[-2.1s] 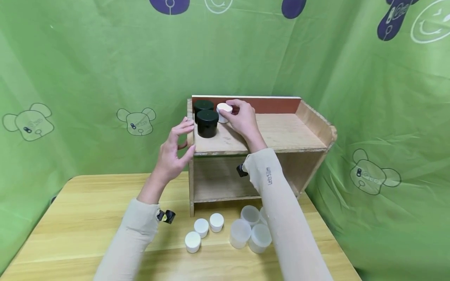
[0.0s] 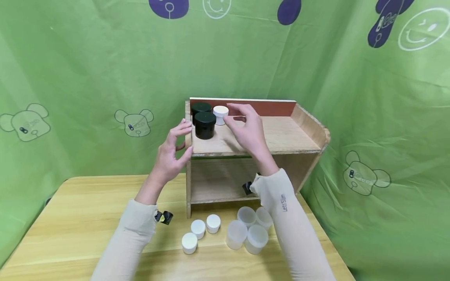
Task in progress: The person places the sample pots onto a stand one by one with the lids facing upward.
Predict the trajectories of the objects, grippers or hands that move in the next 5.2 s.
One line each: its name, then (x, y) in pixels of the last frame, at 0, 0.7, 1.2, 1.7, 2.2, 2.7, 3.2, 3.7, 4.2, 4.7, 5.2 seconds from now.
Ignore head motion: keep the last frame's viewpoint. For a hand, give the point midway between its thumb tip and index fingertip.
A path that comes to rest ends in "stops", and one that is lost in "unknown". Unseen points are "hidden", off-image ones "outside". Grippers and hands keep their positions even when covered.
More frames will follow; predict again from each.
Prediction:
small white sample pot: (189, 243) (189, 243) (189, 243) (189, 243) (189, 243) (188, 243) (188, 241) (188, 231) (196, 214) (205, 197) (213, 179)
right hand: (237, 112) (222, 161) (209, 203) (203, 232) (200, 237) (198, 240) (198, 238) (199, 227) (206, 210) (216, 192) (226, 174)

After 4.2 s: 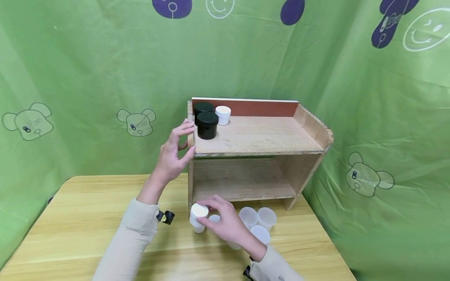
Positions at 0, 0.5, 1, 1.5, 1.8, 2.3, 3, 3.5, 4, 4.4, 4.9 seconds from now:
small white sample pot: (198, 215) (208, 197) (216, 179) (227, 149) (233, 132) (234, 121) (229, 121) (228, 124) stops
right hand: (208, 210) (218, 192) (229, 174) (239, 146) (245, 129) (245, 115) (240, 116) (238, 118) stops

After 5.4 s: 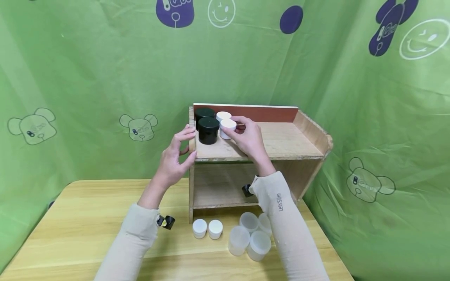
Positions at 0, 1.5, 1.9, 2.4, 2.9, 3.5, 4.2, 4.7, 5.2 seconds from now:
small white sample pot: (200, 229) (200, 229) (200, 229) (200, 229) (200, 229) (199, 228) (195, 229) (198, 222) (204, 209)
right hand: (238, 124) (240, 153) (227, 185) (212, 220) (212, 222) (209, 225) (204, 225) (206, 217) (213, 205)

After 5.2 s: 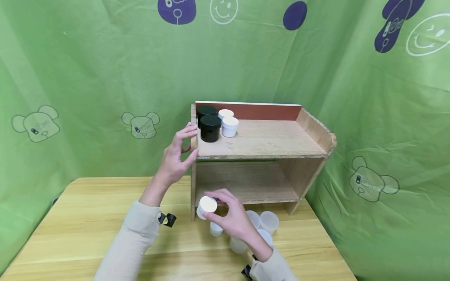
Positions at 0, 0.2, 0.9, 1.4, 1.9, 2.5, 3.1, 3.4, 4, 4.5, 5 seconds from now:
small white sample pot: (206, 208) (210, 202) (225, 181) (235, 159) (249, 132) (249, 120) (245, 117) (244, 117) stops
right hand: (215, 203) (219, 196) (235, 176) (246, 154) (259, 126) (260, 113) (255, 112) (253, 112) stops

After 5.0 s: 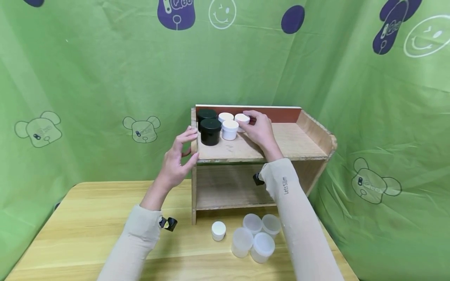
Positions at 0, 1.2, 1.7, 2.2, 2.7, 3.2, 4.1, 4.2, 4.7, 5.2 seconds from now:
small white sample pot: (219, 231) (219, 231) (219, 231) (219, 231) (219, 231) (214, 233) (211, 222) (211, 221) (216, 211) (226, 193)
right hand: (252, 117) (250, 135) (236, 181) (229, 216) (227, 226) (222, 231) (217, 218) (217, 216) (220, 204) (230, 187)

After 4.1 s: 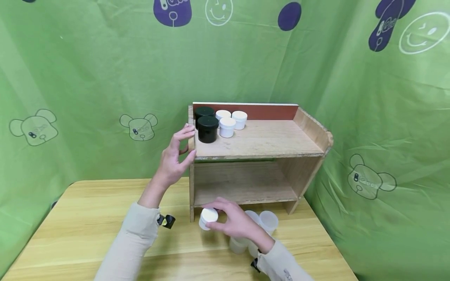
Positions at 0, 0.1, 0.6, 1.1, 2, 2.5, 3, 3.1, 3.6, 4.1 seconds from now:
small white sample pot: (208, 219) (209, 218) (213, 207) (223, 189) (232, 160) (242, 135) (246, 123) (246, 123) (246, 125) (244, 127)
right hand: (215, 215) (215, 213) (218, 201) (228, 184) (238, 154) (250, 129) (254, 117) (254, 117) (255, 119) (254, 121)

